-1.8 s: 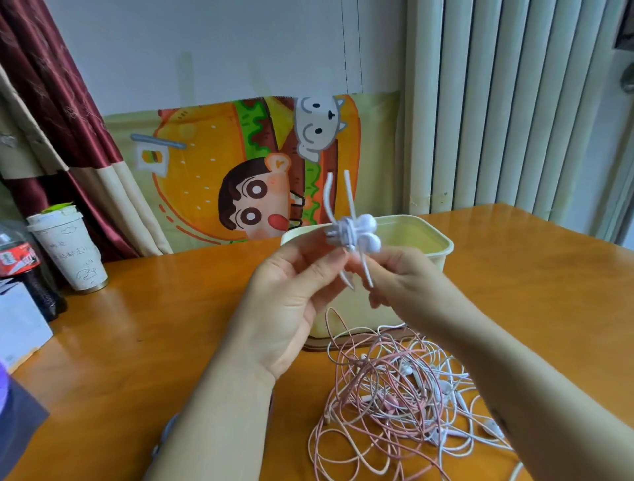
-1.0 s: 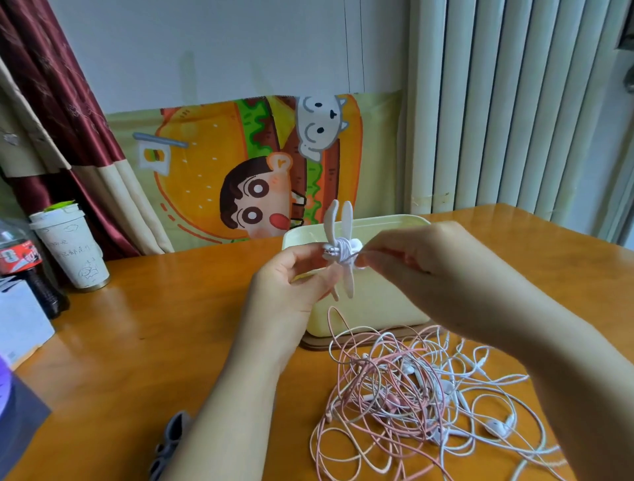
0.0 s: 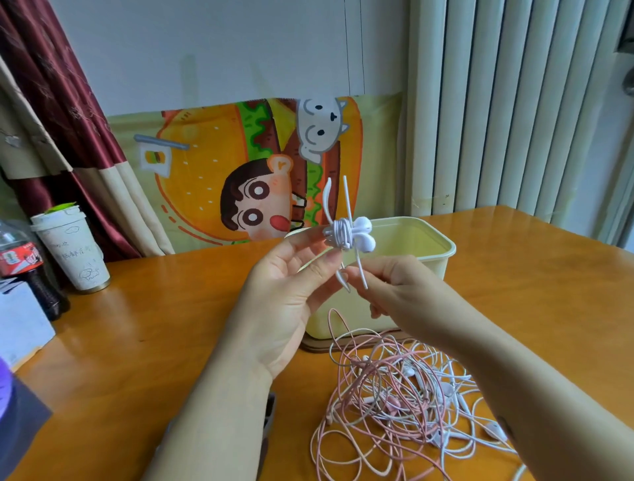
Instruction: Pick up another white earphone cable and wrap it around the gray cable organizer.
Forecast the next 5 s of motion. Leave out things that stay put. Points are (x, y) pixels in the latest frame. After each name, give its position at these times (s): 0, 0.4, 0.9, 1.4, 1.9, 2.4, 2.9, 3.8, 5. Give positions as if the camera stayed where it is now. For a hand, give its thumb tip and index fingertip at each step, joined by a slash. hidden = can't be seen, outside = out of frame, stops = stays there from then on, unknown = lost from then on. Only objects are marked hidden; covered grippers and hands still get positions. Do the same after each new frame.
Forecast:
light gray cable organizer: (347, 234) (321, 242) (372, 267) (368, 239) (312, 232) (352, 252) (404, 269) (342, 249) (313, 237)
white earphone cable: (350, 234) (326, 243) (374, 271) (371, 241) (316, 231) (355, 254) (405, 277) (345, 250) (317, 235)
left hand: (339, 255)/(336, 226) (322, 260)/(313, 236) (368, 281)/(366, 253) (362, 264)/(368, 229) (314, 251)/(308, 227) (350, 266)/(345, 244) (389, 295)/(400, 260) (339, 262)/(335, 242) (318, 248)/(318, 235)
right hand: (341, 265)/(363, 307) (331, 292)/(336, 305) (394, 210)/(392, 237) (361, 257)/(356, 290) (340, 282)/(333, 299) (372, 236)/(369, 264) (401, 202)/(394, 239) (374, 234)/(365, 252) (343, 271)/(364, 303)

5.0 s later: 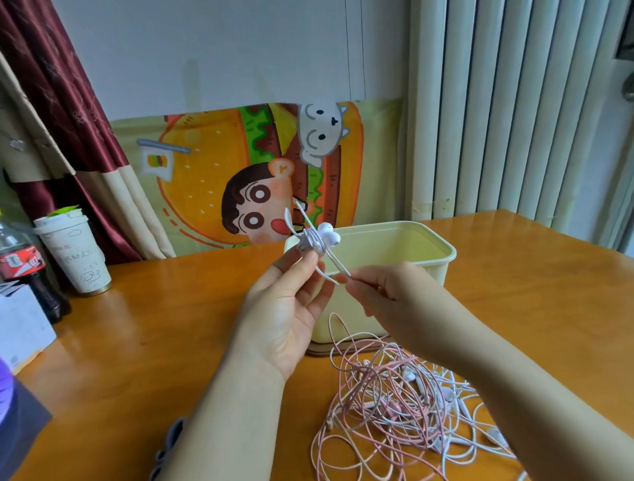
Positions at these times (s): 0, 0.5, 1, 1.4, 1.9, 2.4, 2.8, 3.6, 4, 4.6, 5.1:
light gray cable organizer: (314, 241) (371, 247) (326, 236) (340, 248) (361, 264) (352, 262) (351, 260) (314, 263) (301, 256) (375, 268) (304, 234)
white earphone cable: (318, 239) (374, 240) (331, 234) (346, 246) (364, 264) (346, 272) (343, 270) (322, 260) (298, 248) (379, 268) (309, 227)
left hand: (319, 253)/(319, 239) (360, 258)/(378, 242) (324, 252)/(327, 230) (339, 256)/(337, 242) (366, 266)/(358, 254) (367, 269)/(349, 240) (369, 271)/(358, 247) (313, 246)/(334, 248) (293, 252)/(314, 232) (351, 262)/(382, 237) (298, 233)/(315, 219)
right hand: (343, 275)/(365, 307) (375, 262)/(379, 293) (333, 281)/(360, 312) (342, 295)/(370, 323) (364, 265)/(380, 286) (348, 272)/(349, 272) (352, 270)/(351, 268) (335, 281)/(342, 279) (361, 265)/(367, 266) (389, 248)/(399, 253) (339, 282)/(345, 284)

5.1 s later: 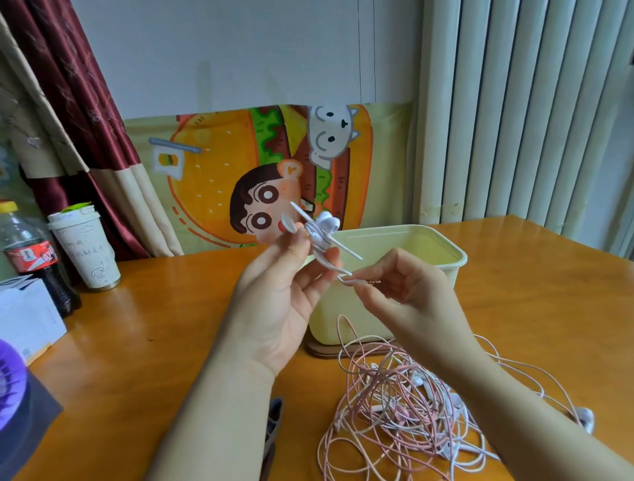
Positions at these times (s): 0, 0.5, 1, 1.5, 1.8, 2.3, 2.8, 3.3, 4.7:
light gray cable organizer: (317, 236) (317, 262) (364, 270) (364, 264) (359, 261) (356, 264) (358, 261) stops
white earphone cable: (322, 229) (328, 258) (364, 267) (356, 269) (358, 262) (355, 261) (350, 263) (363, 253) (362, 255)
left hand: (311, 234)/(327, 220) (315, 237)/(301, 232) (374, 264)/(371, 244) (380, 280)/(374, 241) (360, 258)/(370, 243) (377, 261)/(361, 231) (377, 261)/(367, 230) (342, 247)/(361, 232) (337, 253)/(345, 224)
right hand: (350, 284)/(357, 286) (344, 294)/(353, 292) (370, 252)/(374, 249) (358, 272)/(342, 260) (357, 270)/(349, 257) (362, 262)/(356, 252) (364, 262)/(346, 245) (359, 257)/(378, 201) (354, 267)/(352, 229)

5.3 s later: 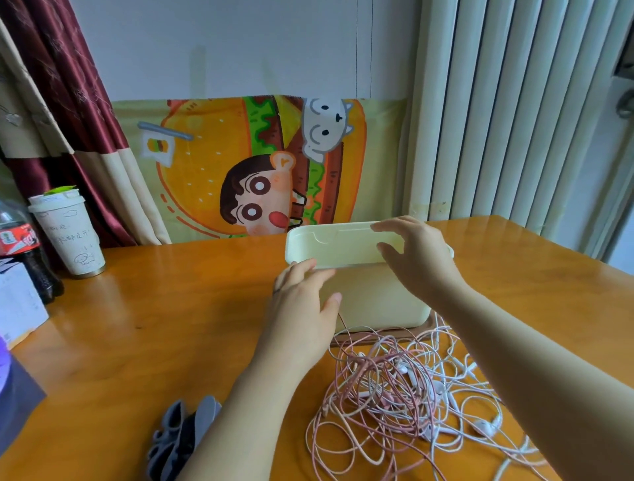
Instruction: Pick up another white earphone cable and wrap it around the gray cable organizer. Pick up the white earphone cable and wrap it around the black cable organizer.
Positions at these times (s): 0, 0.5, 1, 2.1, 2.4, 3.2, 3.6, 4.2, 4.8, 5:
white earphone cable: (464, 395) (464, 395) (459, 378) (494, 306) (490, 307) (433, 204) (377, 211) (456, 275) (381, 108) (357, 156)
tangle of pink earphone cables: (375, 397) (375, 397) (382, 425) outside stops
left hand: (335, 285)/(333, 257) (402, 334)/(395, 302) (349, 371)/(380, 352) (347, 327)/(352, 281) (507, 364)/(489, 303) (374, 148)/(418, 163) (325, 140)/(366, 148) (364, 261)/(342, 237) (325, 62)/(359, 67) (308, 113)/(334, 123)
right hand: (382, 238)/(374, 219) (463, 374)/(446, 366) (477, 472)/(456, 426) (563, 212)/(551, 225) (581, 126)/(587, 128) (499, 263)/(480, 265) (473, 412)/(472, 399) (493, 222)/(478, 236) (520, 163)/(509, 168) (562, 213)/(550, 244)

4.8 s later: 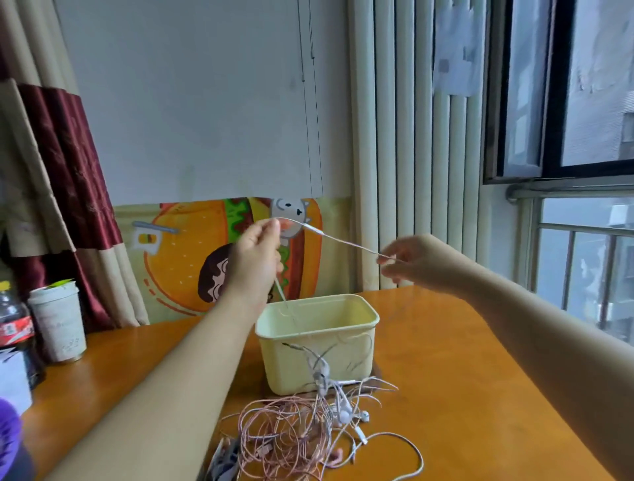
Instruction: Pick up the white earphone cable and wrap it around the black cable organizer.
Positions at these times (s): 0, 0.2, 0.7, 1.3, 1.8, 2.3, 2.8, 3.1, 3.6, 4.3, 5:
white earphone cable: (312, 229) (304, 253) (283, 277) (265, 205) (234, 334) (217, 333) (253, 370) (240, 361) (295, 376) (290, 369) (258, 350)
left hand: (272, 220)/(289, 224) (265, 242)/(280, 248) (252, 283)/(277, 315) (273, 210)/(313, 228) (288, 302)/(308, 328) (281, 307)/(289, 329) (313, 397)/(300, 400) (293, 367)/(291, 374) (320, 355)/(318, 357) (313, 315)/(324, 324) (267, 260)/(296, 263)
right hand: (381, 266)/(378, 268) (430, 287)/(428, 307) (439, 254)/(405, 277) (369, 214)/(351, 235) (339, 342)/(328, 348) (316, 377)/(313, 373) (337, 356)/(334, 354) (382, 402)/(369, 402) (325, 362)/(318, 356) (330, 336)/(332, 316) (342, 323)/(337, 329)

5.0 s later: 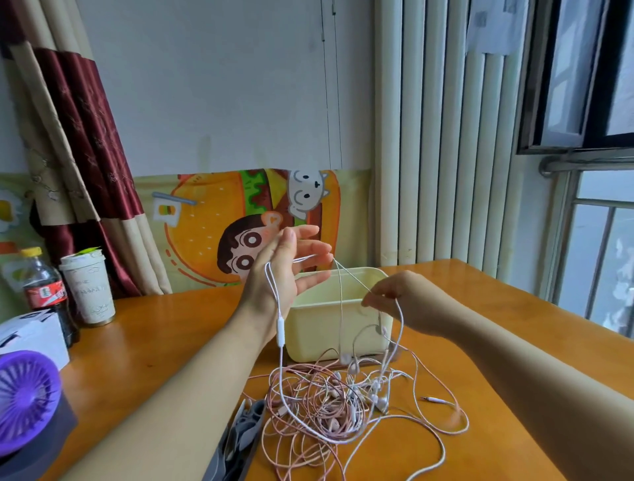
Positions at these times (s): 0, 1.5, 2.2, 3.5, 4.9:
white earphone cable: (280, 317) (300, 323) (311, 315) (278, 315) (296, 303)
black cable organizer: hidden hidden hidden (194, 470) (186, 419)
left hand: (289, 226)/(319, 230) (314, 248)/(335, 263) (310, 274)/(322, 280) (190, 423)/(213, 400) (226, 363)/(218, 366)
right hand: (365, 294)/(359, 300) (374, 312)/(366, 310) (303, 338)/(299, 318) (305, 312)/(302, 323) (321, 286)/(316, 298)

